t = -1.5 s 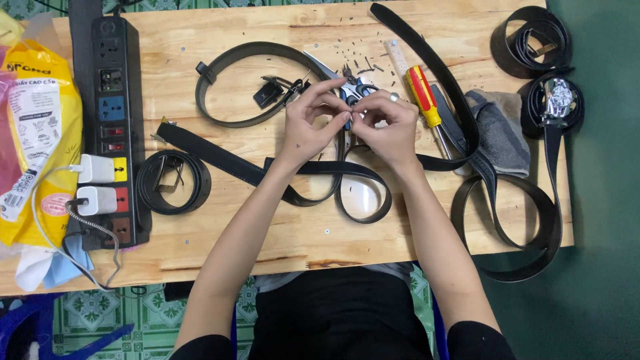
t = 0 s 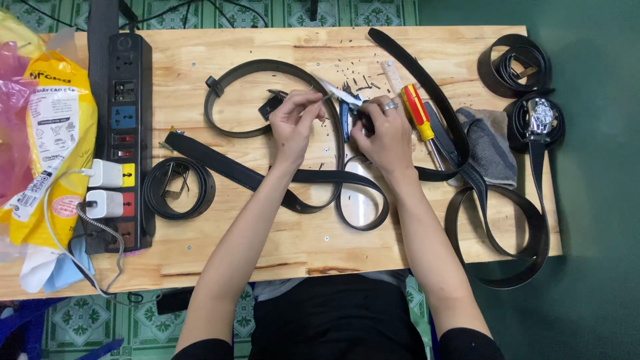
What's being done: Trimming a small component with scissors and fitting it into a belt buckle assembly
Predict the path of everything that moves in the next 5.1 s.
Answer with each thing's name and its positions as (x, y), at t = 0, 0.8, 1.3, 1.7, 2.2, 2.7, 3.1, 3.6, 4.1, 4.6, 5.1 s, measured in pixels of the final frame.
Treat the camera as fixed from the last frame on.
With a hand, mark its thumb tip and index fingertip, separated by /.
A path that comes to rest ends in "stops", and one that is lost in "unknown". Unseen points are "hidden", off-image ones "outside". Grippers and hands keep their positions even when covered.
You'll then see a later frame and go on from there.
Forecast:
black-handled scissors: (354, 101) (343, 82) (367, 100) (361, 104) (370, 97) (345, 123) (346, 122) (393, 94) (346, 120) (377, 100) (347, 121)
tiny metal buckle component: (326, 97) (326, 100) (327, 102) (331, 105) hidden hidden hidden (333, 106) (337, 108) (341, 111) hidden
left hand: (321, 101)/(321, 95) (343, 116)/(326, 87) (326, 102)/(314, 92) (331, 105)/(323, 94) (315, 96)/(312, 78) (339, 113)/(335, 106) (343, 115)/(333, 91) (332, 107)/(320, 87) (342, 116)/(328, 89) stops
right hand: (359, 122)/(362, 112) (369, 104)/(359, 105) (372, 102)/(404, 80) (363, 113)/(360, 101) (373, 105)/(377, 90) (343, 136)/(351, 95) (345, 132)/(342, 106) (388, 100)/(393, 77) (346, 131)/(344, 106) (371, 108)/(383, 82) (342, 132)/(342, 106)

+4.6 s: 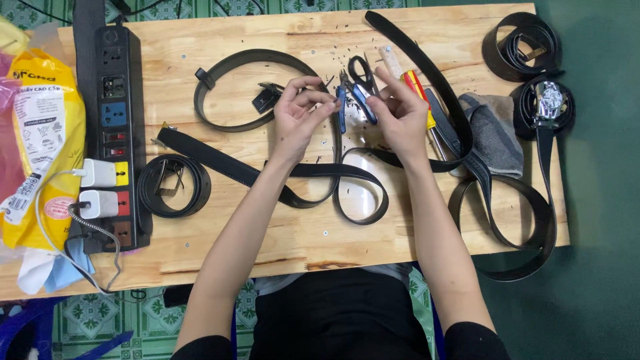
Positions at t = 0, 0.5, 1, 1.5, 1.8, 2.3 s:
black-handled scissors: (374, 90) (343, 113) (354, 108) (343, 115) (340, 110) (341, 119)
right hand: (368, 98)/(380, 70) (338, 124)/(337, 97) (348, 116)/(361, 74) (339, 125)/(338, 100) (341, 120)/(341, 100) (341, 130)/(342, 87)

